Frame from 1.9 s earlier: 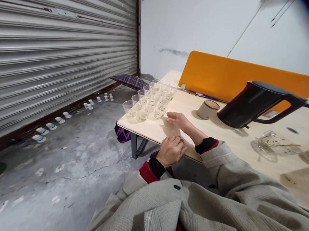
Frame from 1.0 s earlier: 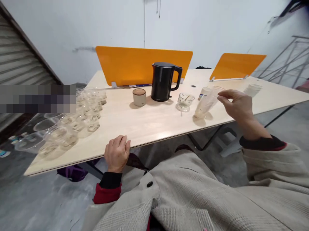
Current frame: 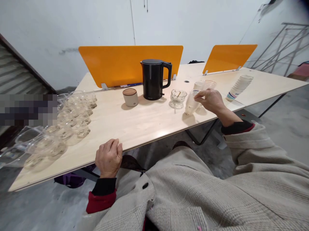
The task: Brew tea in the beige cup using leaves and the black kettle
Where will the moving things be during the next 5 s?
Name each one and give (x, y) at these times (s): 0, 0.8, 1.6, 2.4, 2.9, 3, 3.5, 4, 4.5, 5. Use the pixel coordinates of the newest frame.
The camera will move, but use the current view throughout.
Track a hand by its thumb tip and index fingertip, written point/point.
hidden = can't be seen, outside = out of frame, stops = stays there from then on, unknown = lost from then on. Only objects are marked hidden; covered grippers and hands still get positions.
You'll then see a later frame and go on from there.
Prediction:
clear plastic cup: (206, 88) (197, 82) (136, 117) stops
beige ceramic tea jar: (131, 99) (131, 99) (131, 99) (131, 99) (131, 99) (131, 99) (134, 100) (145, 89) (143, 131) (141, 128)
round wooden lid: (129, 92) (129, 92) (129, 92) (129, 92) (129, 92) (129, 92) (132, 93) (146, 81) (141, 122) (139, 117)
left hand: (120, 143)/(119, 140) (121, 143)/(120, 140) (123, 144)/(121, 140) (122, 144)/(121, 140) (123, 144)/(121, 140) (123, 145)/(121, 140) (123, 145)/(122, 140) (124, 144)/(121, 139) (151, 139)/(137, 122) (152, 136)/(138, 121)
right hand: (196, 98)/(194, 98) (201, 82)/(199, 86) (138, 114)/(138, 119) (140, 117)/(136, 114) (133, 98)/(137, 86) (129, 99)/(134, 85) (130, 99)/(133, 87) (147, 90)/(149, 68) (142, 134)/(140, 112) (140, 130)/(137, 112)

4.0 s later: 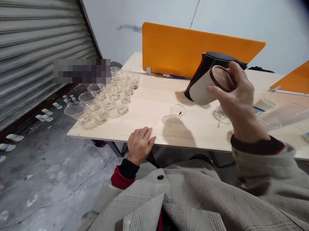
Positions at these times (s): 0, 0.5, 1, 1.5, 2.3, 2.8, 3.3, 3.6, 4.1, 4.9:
beige ceramic tea jar: (208, 88) (181, 133) (180, 129) (182, 131) (182, 131) (184, 133) (185, 134) (185, 134) (185, 134) (185, 137)
round wooden lid: (223, 78) (195, 127) (201, 120) (204, 112) (209, 112) stops
long golden spoon: (235, 108) (235, 108) (235, 108) (235, 108) (234, 107) (226, 117) (213, 134) (199, 132) (197, 131) (200, 139)
left hand: (154, 135)/(152, 129) (185, 144)/(175, 120) (188, 142)/(176, 119) (187, 144)/(176, 120) (187, 143)/(176, 119) (188, 148)/(178, 120) (188, 150)/(178, 121) (188, 149)/(178, 121) (188, 149)/(178, 121) (188, 151)/(179, 123)
right hand: (206, 89)/(224, 62) (178, 136)/(186, 111) (180, 131)/(184, 110) (191, 116)/(197, 107) (230, 100)/(235, 99) unknown

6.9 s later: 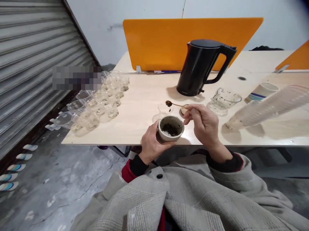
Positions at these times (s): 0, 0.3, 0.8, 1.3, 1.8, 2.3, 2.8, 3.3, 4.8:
round wooden lid: (184, 110) (184, 110) (184, 110) (184, 110) (184, 110) (184, 110) (184, 110) (187, 111) (170, 130)
long golden spoon: (182, 106) (182, 104) (181, 104) (177, 108) (190, 102) (227, 94) (225, 97) (227, 99) (227, 99)
right hand: (191, 108)/(185, 109) (196, 105)/(190, 107) (193, 108)/(187, 108) (190, 111)/(183, 111) (207, 101)/(200, 103) (239, 91)/(237, 94) (224, 94)/(233, 91) (182, 116)/(186, 105) (169, 138)/(166, 120)

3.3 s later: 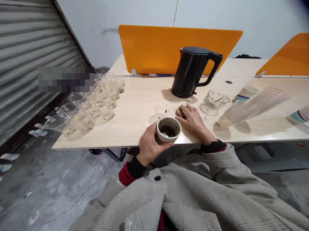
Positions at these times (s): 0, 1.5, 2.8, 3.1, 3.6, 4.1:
beige ceramic tea jar: (168, 131) (165, 135) (167, 91) (157, 95) (158, 95) (160, 95)
round wooden lid: (182, 112) (168, 128) (168, 82) (157, 87) (159, 87) (161, 87)
left hand: (174, 143)/(160, 121) (177, 142)/(163, 123) (150, 128)/(147, 121) stops
right hand: (177, 116)/(181, 106) (166, 137)/(163, 120) (165, 90)/(167, 77) (155, 94)/(156, 83) (158, 95)/(155, 85) (174, 104)/(170, 99)

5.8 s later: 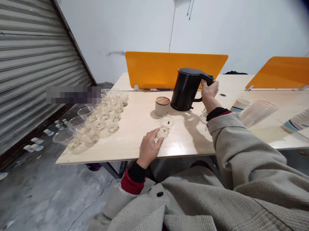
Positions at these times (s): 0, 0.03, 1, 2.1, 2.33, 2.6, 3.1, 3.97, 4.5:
black electric kettle: hidden hidden hidden (225, 173) (215, 178) (204, 169) (196, 162) (184, 163) (177, 166)
left hand: (161, 137)/(161, 129) (161, 137)/(161, 129) (161, 136)/(160, 129) (206, 154)/(199, 140) (204, 151)/(199, 143) (201, 147)/(199, 144) (198, 143)/(199, 143) (195, 141)/(198, 142) (194, 142)/(199, 143)

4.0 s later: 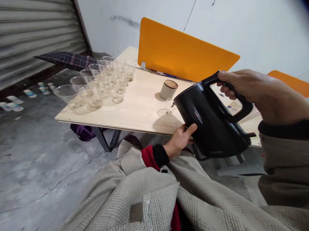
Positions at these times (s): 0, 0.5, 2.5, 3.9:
left hand: (198, 122)/(198, 126) (198, 122)/(198, 126) (199, 123)/(197, 125) (156, 113)/(155, 107)
right hand: (222, 78)/(233, 94) (219, 75)/(226, 90) unknown

